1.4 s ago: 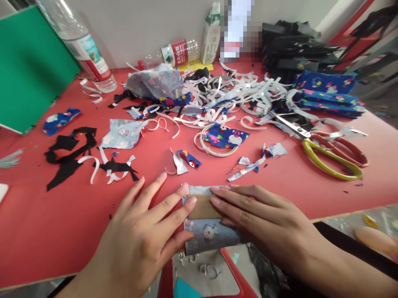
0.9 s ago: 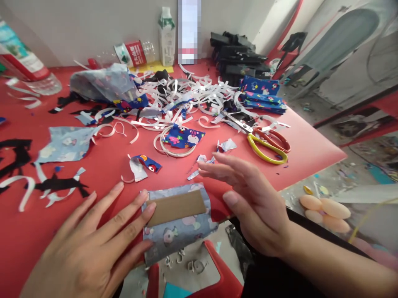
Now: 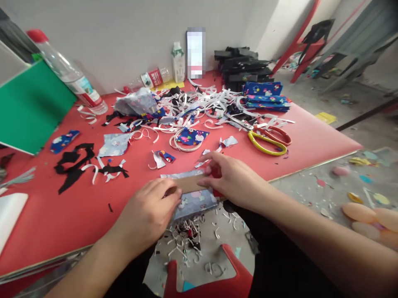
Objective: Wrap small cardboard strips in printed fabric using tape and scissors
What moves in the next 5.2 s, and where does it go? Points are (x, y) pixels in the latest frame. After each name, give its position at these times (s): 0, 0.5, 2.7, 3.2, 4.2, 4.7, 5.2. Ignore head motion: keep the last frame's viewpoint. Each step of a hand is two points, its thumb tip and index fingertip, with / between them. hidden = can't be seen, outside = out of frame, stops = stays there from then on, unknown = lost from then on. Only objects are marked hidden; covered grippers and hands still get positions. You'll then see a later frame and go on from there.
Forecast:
cardboard strip on printed fabric: (190, 187) (187, 185) (171, 161) (169, 160) (162, 172) stops
scissors with yellow and red handles: (264, 137) (264, 137) (287, 118) (252, 128) (240, 182) (216, 198) (208, 192)
left hand: (176, 197)/(182, 193) (176, 188)/(179, 170) (171, 171)/(171, 174) (173, 172)/(172, 174) (192, 220)/(206, 211) (191, 211)/(214, 207) (158, 180)/(161, 185)
right hand: (200, 180)/(199, 165) (203, 179)/(198, 166) (265, 124)/(291, 114) (251, 115)/(238, 127) (275, 206)/(207, 153) (226, 252)/(185, 162) unknown

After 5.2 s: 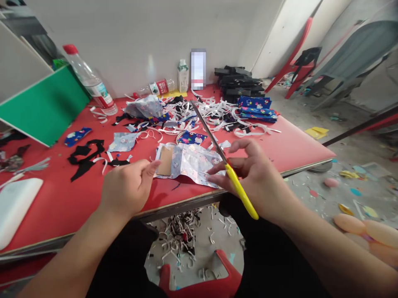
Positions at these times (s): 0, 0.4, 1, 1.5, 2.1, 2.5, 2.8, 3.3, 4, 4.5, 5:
cardboard strip on printed fabric: (167, 161) (167, 155) (169, 160) (172, 158) (163, 151) (159, 150) (155, 149) (161, 153) (163, 155) (162, 161) (164, 174)
scissors with yellow and red handles: (204, 180) (201, 181) (217, 176) (221, 211) (201, 234) (198, 226) (195, 227) (200, 221) (200, 218) (203, 218) (203, 218)
left hand: (162, 170)/(164, 176) (169, 163)/(156, 169) (160, 163)/(154, 168) (164, 166)/(165, 166) (168, 153)/(167, 152) (160, 152)/(160, 150) (155, 152)/(158, 149) (163, 154)/(162, 150) (168, 160)/(167, 156) (169, 161)/(168, 158) (171, 169)/(173, 170)

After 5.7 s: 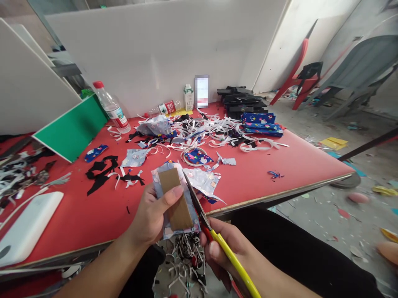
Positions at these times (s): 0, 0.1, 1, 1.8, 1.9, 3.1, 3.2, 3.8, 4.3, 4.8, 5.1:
cardboard strip on printed fabric: (175, 199) (175, 199) (182, 200) (192, 248) (194, 246) (185, 193) (186, 190) (190, 196) (195, 194) (179, 187) (186, 189)
scissors with yellow and red handles: (212, 233) (212, 233) (227, 215) (189, 187) (184, 183) (249, 167) (251, 170) (262, 166) stops
thin roll of white tape: (195, 157) (195, 157) (195, 157) (195, 157) (195, 157) (195, 157) (195, 157) (195, 157) (195, 157) (199, 153) (214, 146)
small blue printed fabric scrap: (198, 156) (198, 156) (198, 156) (198, 156) (198, 156) (198, 156) (198, 156) (197, 156) (220, 151) (228, 155) (228, 155)
left hand: (183, 186)/(184, 187) (184, 186)/(186, 187) (191, 187)/(193, 188) (194, 258)/(207, 259) (193, 254)/(203, 256) (184, 187)/(180, 188) (187, 187)/(182, 184) (178, 197)/(177, 185) (186, 199)/(192, 191) (187, 184)/(180, 178) (183, 174)/(179, 175)
right hand: (205, 244)/(208, 249) (202, 240)/(206, 246) (211, 208)/(209, 221) (200, 186)/(209, 185) (198, 179)/(209, 178) (252, 167)/(266, 169) (254, 169)/(270, 172) (201, 165)/(198, 164) (225, 143)/(221, 137) (197, 149)/(195, 152) (208, 142)/(206, 144)

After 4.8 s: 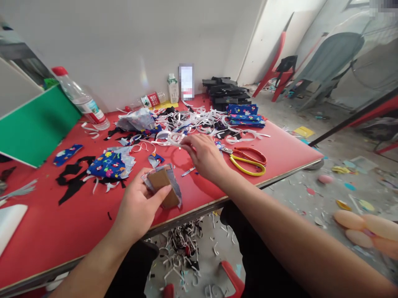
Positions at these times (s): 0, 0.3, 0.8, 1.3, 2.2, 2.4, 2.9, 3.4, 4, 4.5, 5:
cardboard strip on printed fabric: (164, 187) (171, 188) (173, 179) (182, 185) (182, 178) (179, 181) (175, 173) (178, 177) (175, 161) (173, 174) (173, 178)
thin roll of white tape: (185, 149) (199, 141) (209, 162) (199, 146) (187, 163) (184, 178) (176, 169) (178, 173) (189, 163) (200, 187) (190, 185)
left hand: (172, 183)/(165, 177) (167, 173)/(164, 173) (162, 176)/(166, 172) (174, 178)/(176, 178) (172, 179)/(180, 175) (172, 176)/(177, 174) (165, 169)/(169, 170) (163, 172)/(169, 170) (178, 182)/(178, 163) (163, 168)/(167, 170) (173, 173)/(183, 173)
right hand: (182, 144)/(180, 147) (192, 137)/(190, 139) (194, 149)/(203, 149) (196, 144)/(203, 137) (196, 151)/(195, 146) (186, 162)/(183, 158) (202, 155)/(211, 166) (206, 139)/(204, 158) (184, 161)/(183, 145) (188, 179)/(180, 184) (179, 174)/(177, 150)

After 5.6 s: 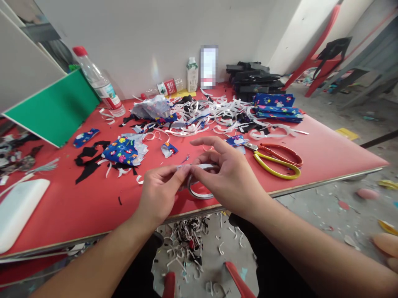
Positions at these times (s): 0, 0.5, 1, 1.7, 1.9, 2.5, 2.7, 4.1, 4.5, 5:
cardboard strip on printed fabric: (187, 171) (188, 172) (194, 168) (191, 171) (176, 175) hidden hidden (187, 187) (179, 185) (193, 180)
thin roll of white tape: (203, 183) (225, 171) (227, 167) (222, 172) (220, 174) (215, 179) hidden (243, 187) (232, 174) (225, 177)
left hand: (189, 164)/(196, 175) (171, 160)/(164, 185) (167, 158)/(167, 160) (186, 165)/(188, 170) (184, 168)/(185, 168) (177, 167)/(182, 156) (179, 168)/(185, 158) (189, 167)/(185, 165) (182, 160)/(174, 165) (183, 161)/(177, 168)
right hand: (189, 167)/(189, 147) (205, 155)/(204, 153) (211, 152)/(213, 159) (209, 161)/(213, 168) (204, 172)/(209, 181) (196, 172)/(199, 165) (196, 172)/(187, 163) (224, 146)/(208, 122) (211, 148)/(207, 154) (210, 152)/(206, 153)

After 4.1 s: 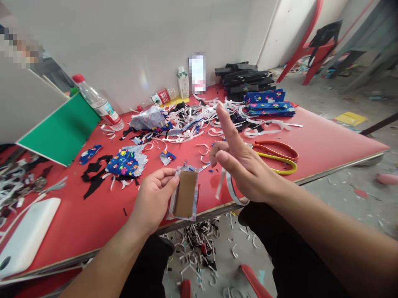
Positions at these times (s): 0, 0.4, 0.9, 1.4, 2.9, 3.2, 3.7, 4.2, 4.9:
cardboard strip on printed fabric: (185, 194) (177, 192) (190, 187) (185, 173) (148, 166) (171, 167) (176, 172) (178, 170) (163, 179)
thin roll of white tape: (237, 189) (230, 176) (218, 179) stops
left hand: (185, 174)/(183, 173) (177, 168)/(172, 173) (178, 169)/(175, 176) (183, 175)/(185, 183) (128, 167)/(123, 171) (146, 171)/(148, 172) (166, 184)/(161, 180) (164, 172)/(156, 166) (169, 177)/(174, 204)
right hand: (214, 152)/(197, 131) (206, 153)/(204, 158) (202, 159)/(198, 160) (186, 183)/(180, 184) unknown

